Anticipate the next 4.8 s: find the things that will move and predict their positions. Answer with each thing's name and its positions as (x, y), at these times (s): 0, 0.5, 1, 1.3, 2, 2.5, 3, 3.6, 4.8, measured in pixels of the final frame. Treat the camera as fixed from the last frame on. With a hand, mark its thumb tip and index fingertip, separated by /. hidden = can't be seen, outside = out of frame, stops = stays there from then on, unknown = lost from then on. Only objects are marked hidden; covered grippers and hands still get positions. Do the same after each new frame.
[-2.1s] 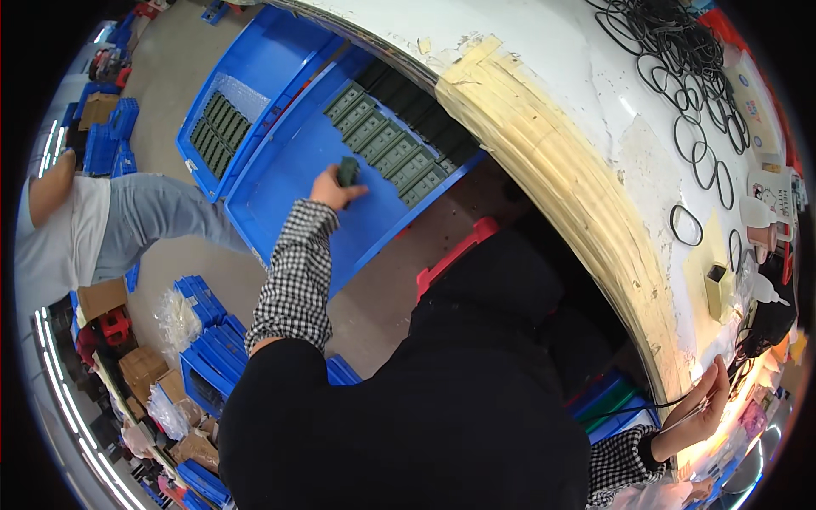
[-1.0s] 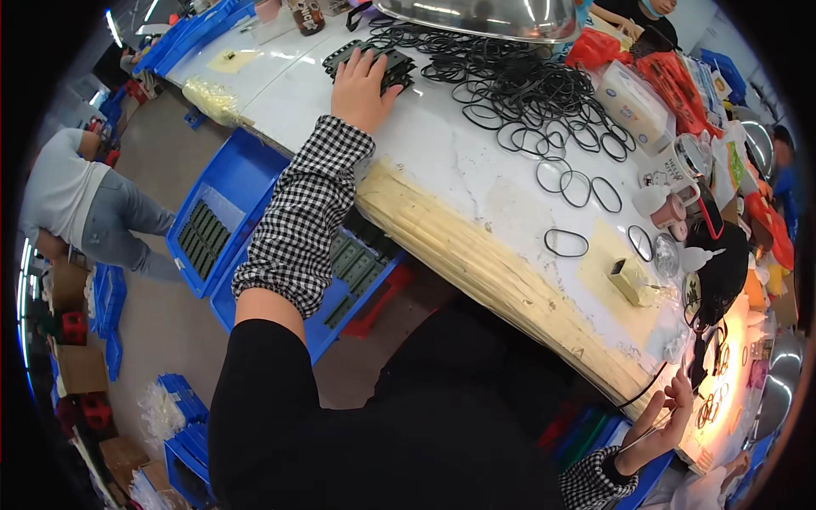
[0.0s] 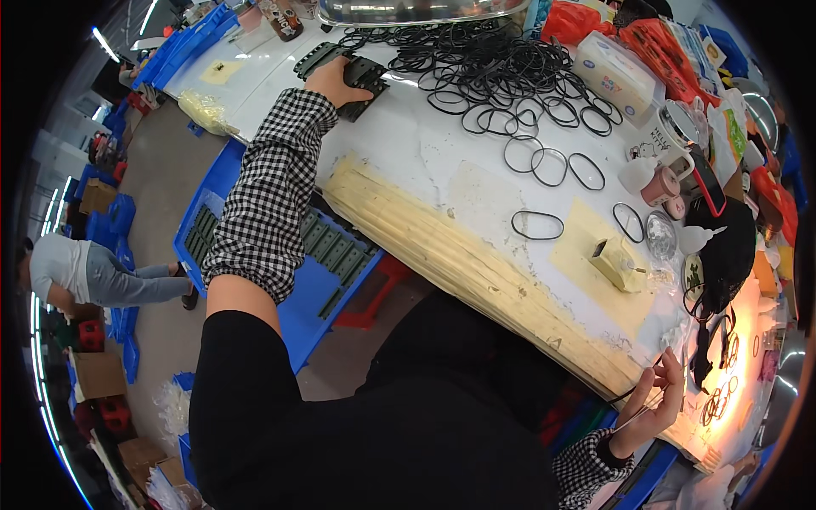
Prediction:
stack of three green toy tank hulls: (365, 75) (378, 78) (382, 84) (382, 84) (382, 89) (385, 88) (518, 296) (576, 284) (575, 230)
metal tweezers: (639, 412) (637, 410) (635, 409) (634, 410) (634, 404) (629, 409) (583, 325) (619, 341) (625, 344)
left hand: (369, 97)/(343, 63) (386, 84)/(363, 68) (391, 95)/(365, 74) (389, 97)/(366, 70) (382, 107)/(366, 71) (391, 110)/(379, 75) (514, 319)/(560, 270) (535, 340)/(584, 250) (550, 258)/(564, 254)

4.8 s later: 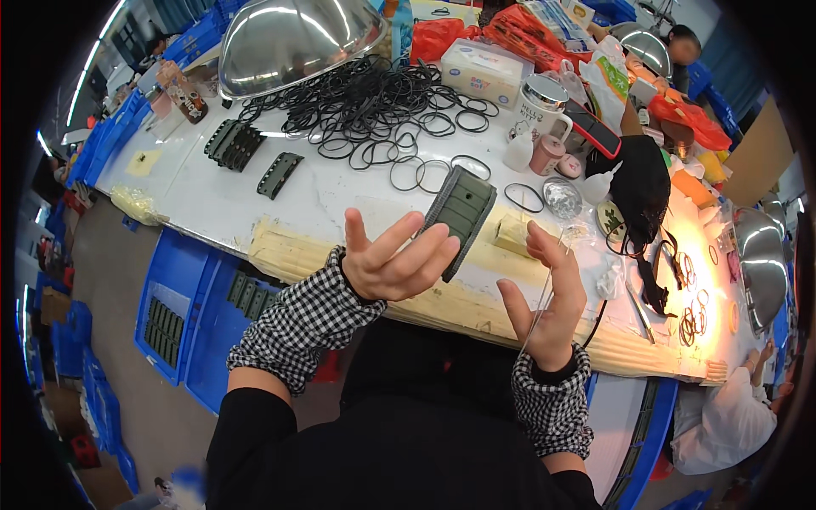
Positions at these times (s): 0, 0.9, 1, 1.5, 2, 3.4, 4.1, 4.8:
stack of three green toy tank hulls: (456, 219) (454, 246) (463, 251) (471, 262) (469, 260) (460, 251) (467, 259) (461, 253)
metal tweezers: (542, 300) (551, 299) (535, 297) (536, 299) (531, 301) (550, 280) (564, 274) (545, 277)
thin glue needle: hidden (537, 232) (537, 232) (537, 232) (537, 232) (536, 229) (517, 230) (536, 230)
left hand: (441, 251)/(450, 243) (454, 273)/(433, 226) (458, 278)/(440, 228) (456, 287)/(460, 230) (459, 292)/(456, 231) (453, 271)/(451, 220) (467, 279)/(463, 229) (456, 272)/(455, 223)
right hand: (499, 281)/(536, 228) (516, 273)/(535, 233) (496, 284)/(517, 230) (494, 290)/(519, 231) (496, 284)/(524, 230) (542, 238)/(550, 231) (544, 230)/(540, 227) (546, 234)/(552, 233)

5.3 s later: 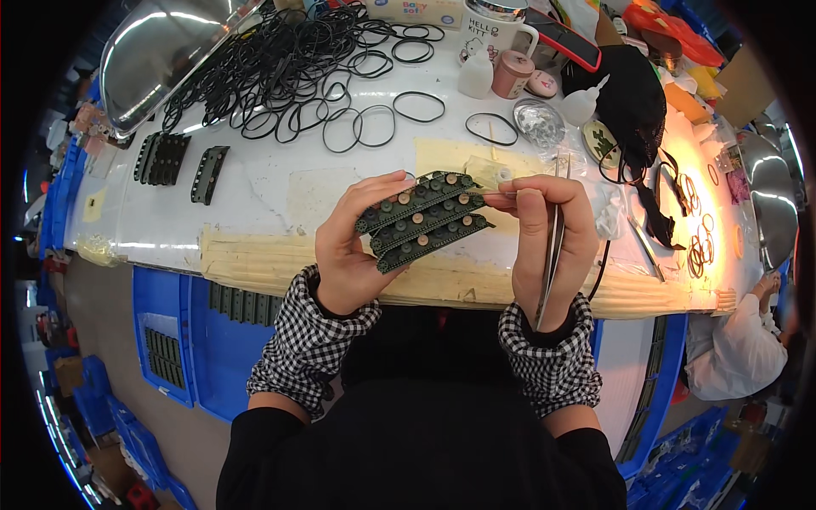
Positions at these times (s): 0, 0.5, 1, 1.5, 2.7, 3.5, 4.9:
stack of three green toy tank hulls: (423, 221) (423, 219) (384, 189) (362, 191) (364, 197) (364, 197) (336, 194)
metal tweezers: (553, 249) (561, 246) (582, 240) (659, 275) (636, 257) (645, 257) (449, 221)
thin glue needle: (495, 193) (496, 187) (530, 182) (640, 221) (619, 220) (613, 218) hidden
left hand: (422, 242)/(405, 185) (422, 241)/(403, 186) (356, 210)/(375, 173) (332, 220)/(351, 186) (604, 224)/(604, 220) (574, 252)/(579, 244) (327, 225)/(329, 175)
right hand: (520, 191)/(515, 186) (535, 185)/(529, 181) (564, 180)/(556, 178) (662, 226)/(653, 224) (637, 218)/(631, 227) (642, 224)/(628, 223) (401, 230)/(397, 138)

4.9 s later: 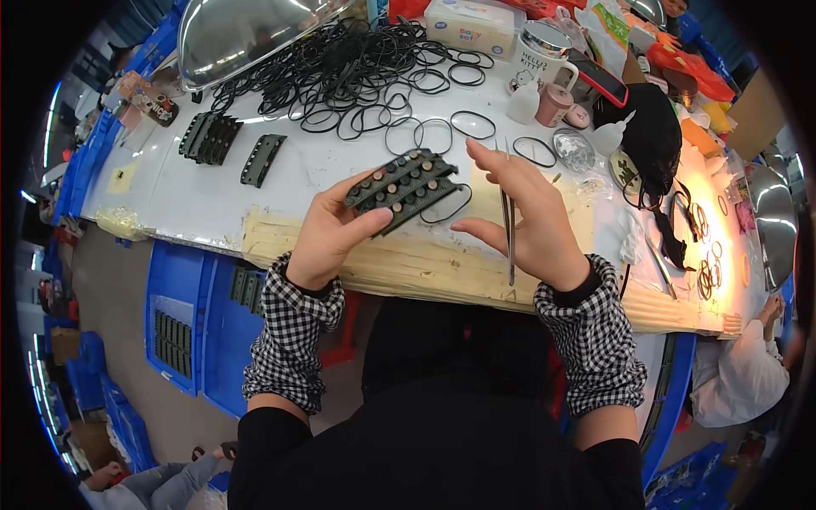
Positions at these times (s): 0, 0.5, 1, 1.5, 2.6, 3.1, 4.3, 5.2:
stack of three green toy tank hulls: (403, 189) (487, 245) (490, 265) (489, 268) (477, 248) (475, 213) stops
metal tweezers: (509, 219) (559, 276) (559, 276) (555, 279) (600, 283) (575, 227) (605, 239) (587, 245)
thin glue needle: hidden (552, 182) (552, 182) (552, 182) (552, 182) (552, 185) (547, 185) (540, 201)
left hand: (391, 216)/(394, 172) (479, 282)/(477, 225) (494, 296)/(494, 247) (494, 294)/(491, 243) (472, 276)/(469, 208) (472, 243)/(468, 178) (479, 247)/(472, 186) (475, 244)/(468, 181)
right hand: (462, 226)/(473, 143) (506, 269)/(521, 204) (539, 280)/(521, 252) (535, 278)/(516, 250) (568, 240)/(571, 220) (557, 187)/(566, 181) (576, 182)/(574, 182) (557, 197)/(553, 196)

